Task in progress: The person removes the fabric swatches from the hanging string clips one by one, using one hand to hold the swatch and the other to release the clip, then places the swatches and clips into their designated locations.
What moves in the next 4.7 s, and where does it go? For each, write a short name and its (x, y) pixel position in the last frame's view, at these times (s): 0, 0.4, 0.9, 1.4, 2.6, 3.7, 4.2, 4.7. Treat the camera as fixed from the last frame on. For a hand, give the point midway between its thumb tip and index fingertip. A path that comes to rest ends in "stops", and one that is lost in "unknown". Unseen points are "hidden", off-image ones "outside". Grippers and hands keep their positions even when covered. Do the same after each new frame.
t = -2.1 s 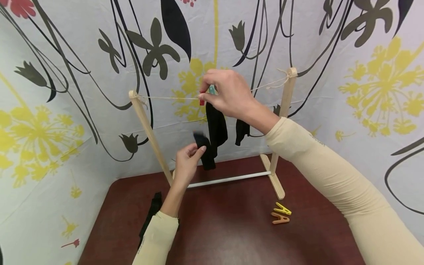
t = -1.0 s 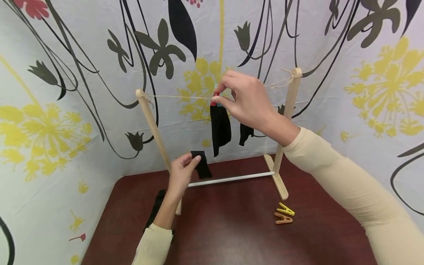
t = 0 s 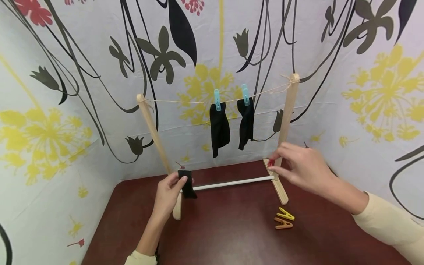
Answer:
black fabric swatch: (187, 183) (181, 191) (154, 204) (151, 218) (151, 223) (153, 217) stops
red clothespin: (271, 164) (279, 188) (290, 202) (294, 207) (295, 215) (293, 221) stops
left hand: (192, 176) (184, 186) (157, 199) (155, 211) (148, 221) (172, 174) (177, 146) (185, 128)
right hand: (275, 167) (282, 191) (292, 207) (296, 212) (293, 221) (281, 172) (270, 147) (250, 109)

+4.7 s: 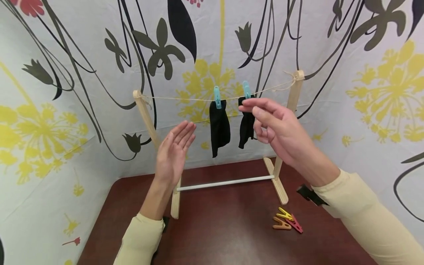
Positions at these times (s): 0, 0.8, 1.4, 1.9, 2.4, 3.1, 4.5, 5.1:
black fabric swatch: (220, 127) (220, 127) (220, 128) (223, 130) (221, 134) (221, 135) (208, 145) (193, 156)
light blue clothespin: (218, 97) (218, 97) (217, 96) (217, 98) (218, 102) (217, 103) (217, 90) (232, 122)
left hand: (184, 126) (208, 118) (218, 123) (226, 129) (224, 133) (223, 134) (210, 144) (194, 155)
right hand: (251, 108) (229, 92) (223, 83) (219, 88) (217, 92) (217, 94) (220, 83) (235, 118)

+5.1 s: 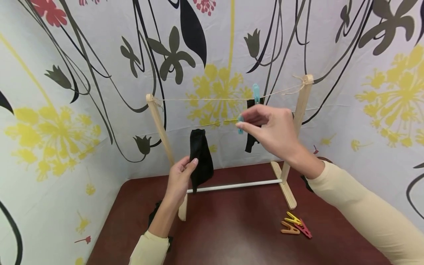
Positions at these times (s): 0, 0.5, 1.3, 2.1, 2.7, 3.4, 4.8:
black fabric swatch: (201, 158) (192, 167) (162, 196) (145, 219) (146, 225) (142, 228) hidden
light blue clothespin: (240, 125) (268, 149) (285, 184) (307, 223) (309, 223) (313, 227) (316, 227)
left hand: (202, 157) (193, 167) (164, 188) (147, 209) (145, 222) (135, 220) (173, 185)
right hand: (244, 121) (270, 147) (288, 187) (304, 222) (308, 226) (304, 222) (307, 163)

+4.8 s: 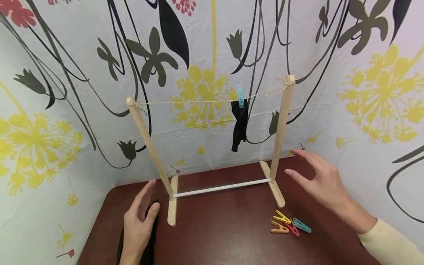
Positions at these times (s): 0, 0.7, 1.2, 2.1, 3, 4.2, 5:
black fabric swatch: (240, 124) (240, 124) (240, 124) (240, 124) (242, 128) (242, 129) (240, 133)
left hand: (159, 191) (195, 170) (216, 144) (233, 123) (251, 131) (252, 139) (248, 143)
right hand: (293, 162) (287, 140) (277, 119) (251, 83) (241, 94) (243, 95) (244, 91)

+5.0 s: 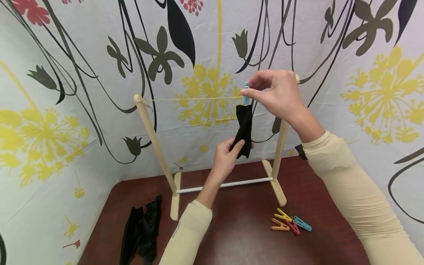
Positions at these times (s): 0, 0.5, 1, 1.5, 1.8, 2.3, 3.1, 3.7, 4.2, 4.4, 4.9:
black fabric swatch: (244, 131) (239, 140) (223, 154) (207, 165) (199, 173) (168, 183) (143, 218) (137, 215) (131, 227) (132, 232) (136, 236)
light blue clothespin: (246, 93) (248, 87) (249, 82) (252, 88) (256, 104) (266, 131) (274, 180) (278, 197) (280, 202) (281, 205) (284, 214)
left hand: (251, 141) (239, 149) (220, 153) (208, 160) (200, 168) (167, 179) (144, 210) (139, 209) (133, 216) (132, 223) (137, 236)
right hand: (249, 90) (250, 84) (252, 80) (254, 87) (259, 103) (268, 132) (275, 183) (278, 196) (281, 201) (282, 204) (283, 214)

